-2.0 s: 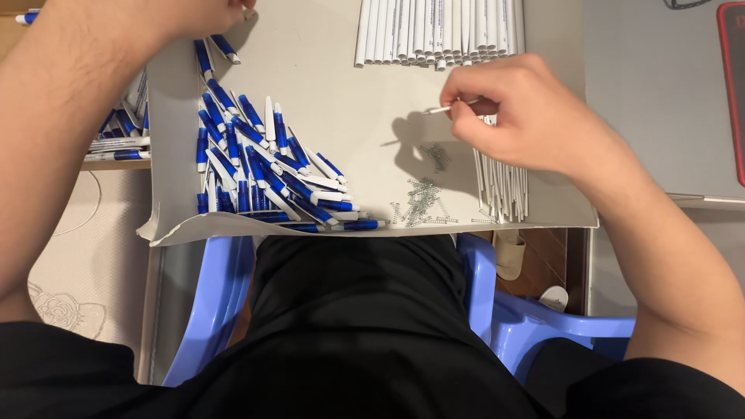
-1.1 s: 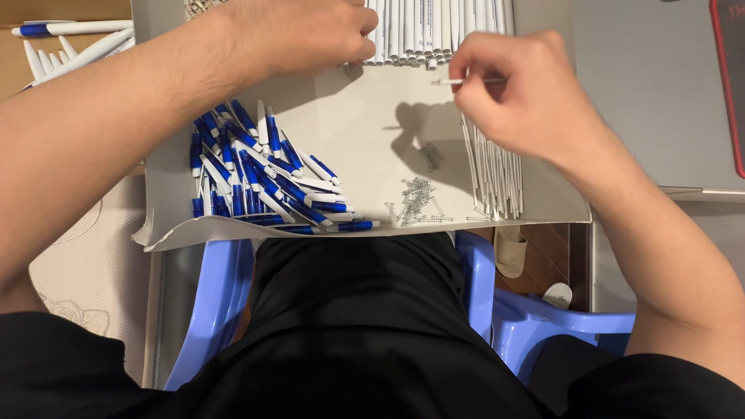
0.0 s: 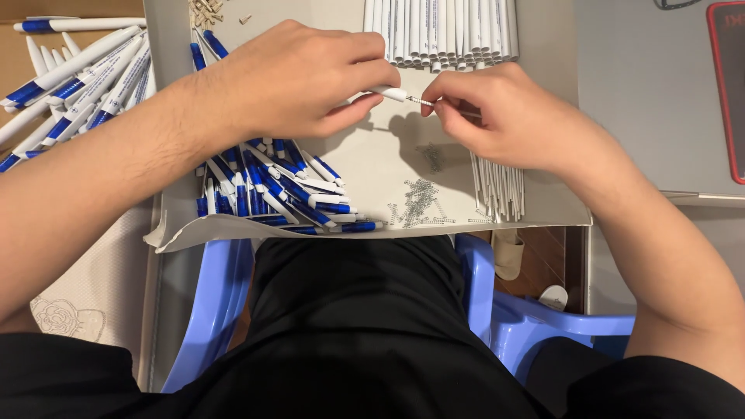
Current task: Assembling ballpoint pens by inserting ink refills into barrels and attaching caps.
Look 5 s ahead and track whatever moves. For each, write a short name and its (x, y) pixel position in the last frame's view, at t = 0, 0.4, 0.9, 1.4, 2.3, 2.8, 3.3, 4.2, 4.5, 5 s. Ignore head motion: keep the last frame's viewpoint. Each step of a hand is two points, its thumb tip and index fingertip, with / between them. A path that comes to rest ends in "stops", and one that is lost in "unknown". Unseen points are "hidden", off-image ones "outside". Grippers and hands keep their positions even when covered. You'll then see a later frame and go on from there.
thin white ink refill with spring: (452, 109) (453, 104) (440, 94) hidden hidden hidden hidden hidden hidden hidden
white pen barrel: (370, 93) (387, 104) (378, 107) (397, 105) (424, 116) (426, 121) (422, 115) (419, 121) (418, 126) (419, 128)
left hand: (374, 97)/(384, 82) (382, 107)/(389, 95) (386, 114)/(394, 89) (396, 120)/(388, 99) unknown
right hand: (448, 108)/(429, 114) (429, 107)/(414, 99) (443, 104)/(419, 73) (422, 131)/(413, 110) (430, 135)/(419, 122) (429, 140)/(421, 122) (427, 140)/(443, 137) (427, 147)/(433, 149) stops

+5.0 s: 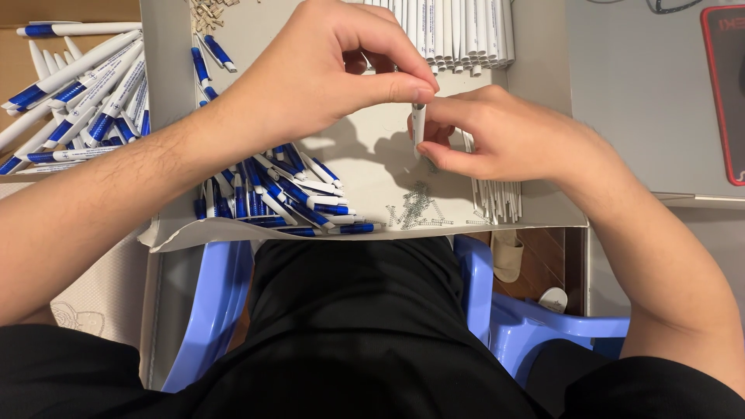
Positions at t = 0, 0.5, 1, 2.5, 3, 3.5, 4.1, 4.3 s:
small beige click insert: (419, 102) (422, 97) (426, 91) (422, 99) (421, 92) (419, 84) (391, 99) (389, 108)
blue pen cap with white clip: (219, 52) (219, 52) (219, 52) (228, 62) hidden hidden (345, 98) (348, 109)
left hand: (433, 90)/(433, 90) (433, 98)/(436, 99) (422, 103)/(439, 85) (209, 40)/(229, 47) (220, 38)/(228, 58) unknown

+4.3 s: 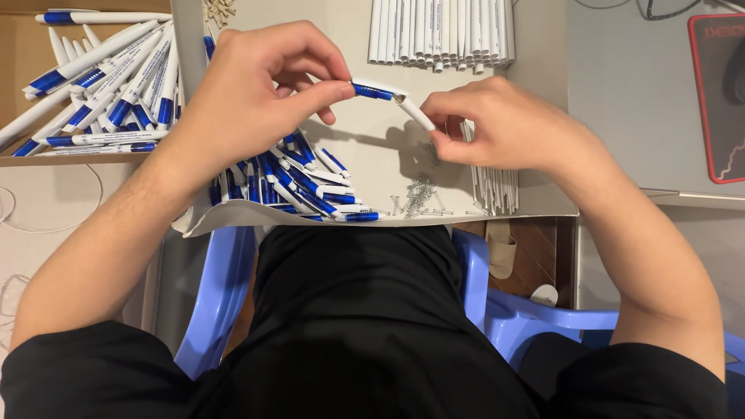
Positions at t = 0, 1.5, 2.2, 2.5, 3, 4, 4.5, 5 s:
white pen barrel: (421, 116) (447, 68) (431, 62) (438, 59) (433, 61) (435, 68) (430, 74) (424, 85)
blue pen cap with white clip: (375, 91) (363, 70) (351, 59) (338, 58) (329, 57) (336, 68) (342, 73) (349, 79)
left hand: (355, 86)/(341, 88) (349, 80)/(351, 71) (339, 71)/(347, 66) (333, 69)/(341, 63) (329, 70)/(338, 63) (337, 78)/(340, 73) (338, 77)/(344, 79) (341, 82)/(347, 82)
right hand: (438, 136)/(438, 137) (456, 64)/(446, 64) (463, 50)/(455, 73) (453, 62)/(446, 49) (452, 63)/(437, 47) (452, 69)/(447, 61) (450, 81)/(438, 71) (446, 75)/(448, 104)

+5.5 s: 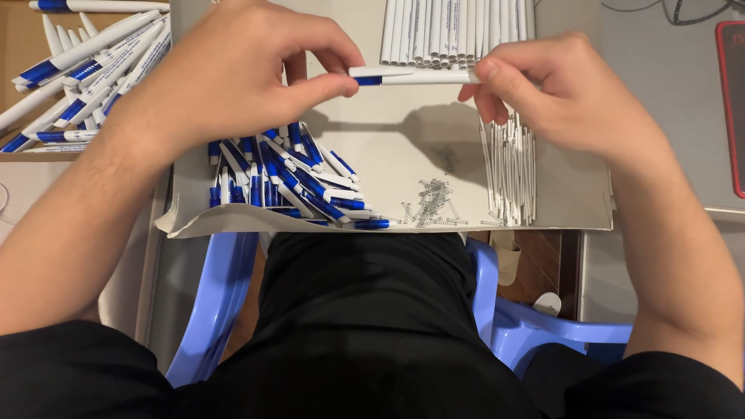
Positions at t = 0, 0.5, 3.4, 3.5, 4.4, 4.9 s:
white pen barrel: (440, 77) (440, 82) (103, 34) stops
thin white ink refill: hidden hidden hidden hidden (502, 145) (462, 69)
left hand: (351, 84)/(357, 75) (358, 81)/(359, 80) (97, 87)/(87, 79) (207, 78)/(192, 37) (432, 140)/(428, 142) (391, 117)/(394, 117)
right hand: (477, 69)/(480, 104) (470, 75)/(472, 111) (486, 137)/(507, 146) (490, 134)/(513, 151) (494, 107)/(500, 118) (458, 75)/(448, 92)

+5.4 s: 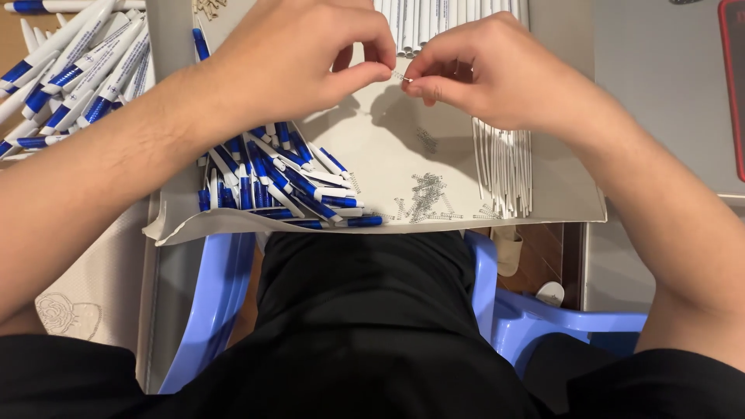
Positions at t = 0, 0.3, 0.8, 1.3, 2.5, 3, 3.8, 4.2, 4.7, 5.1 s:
thin white ink refill: (425, 85) (426, 84) (425, 79) (444, 17) (459, 8) (455, 26) (453, 27) (458, 6) outside outside
small metal spring: (397, 74) (401, 78) (403, 73) (422, 9) (444, 2) (436, 19) hidden hidden hidden hidden
white pen barrel: hidden hidden hidden hidden (390, 17) (407, 5) (404, 5) (389, 3) outside outside
left hand: (386, 70)/(382, 73) (393, 70)/(384, 75) (398, 71)/(388, 73) (349, 41)/(364, 18) (379, 16)/(374, 1) (390, 7)/outside (384, 16)/outside (380, 8)/outside (376, 4)/outside (372, 9)/outside
right hand: (408, 89)/(416, 98) (407, 90)/(414, 98) (408, 85)/(412, 89) (439, 15)/(432, 27) (464, 7)/(448, 17) (453, 20)/(440, 34) (430, 31)/(421, 22) (435, 16)/outside (438, 1)/(436, 4) outside

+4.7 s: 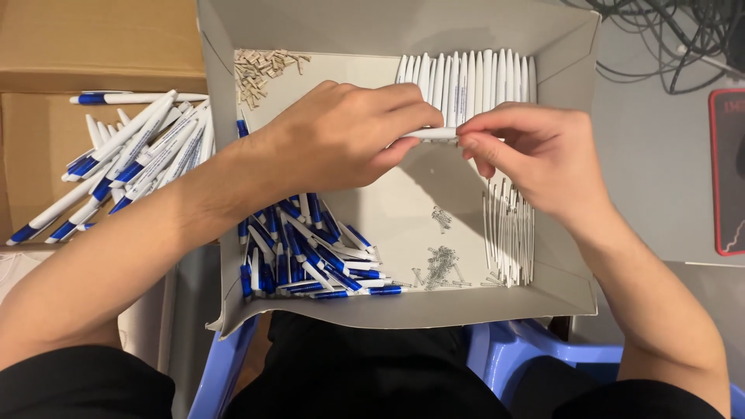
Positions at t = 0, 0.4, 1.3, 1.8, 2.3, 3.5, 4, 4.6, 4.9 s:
white pen barrel: (421, 134) (421, 141) (365, 147) (352, 130) (393, 134) (434, 116) (431, 113) (431, 116) (438, 121)
blue pen cap with white clip: hidden hidden hidden (392, 186) (421, 172) (441, 148) (437, 144) (437, 147) (443, 154)
small beige click insert: hidden hidden hidden hidden hidden hidden hidden (433, 121) (438, 136)
left hand: (411, 136)/(428, 127) (409, 150)/(429, 138) (358, 171)/(387, 133) (347, 154)/(368, 109) (400, 159)/(404, 137) (258, 80)/(260, 91) (348, 84)/(350, 86) (412, 130)/(435, 125) (431, 159)/(441, 149)
right hand: (465, 136)/(462, 138) (475, 148)/(469, 137) (345, 245)/(374, 233) (393, 206)/(396, 200) (424, 186)/(410, 171) (442, 164)/(436, 149) (438, 157)/(430, 149) (443, 161)/(431, 149) (443, 174)/(437, 159)

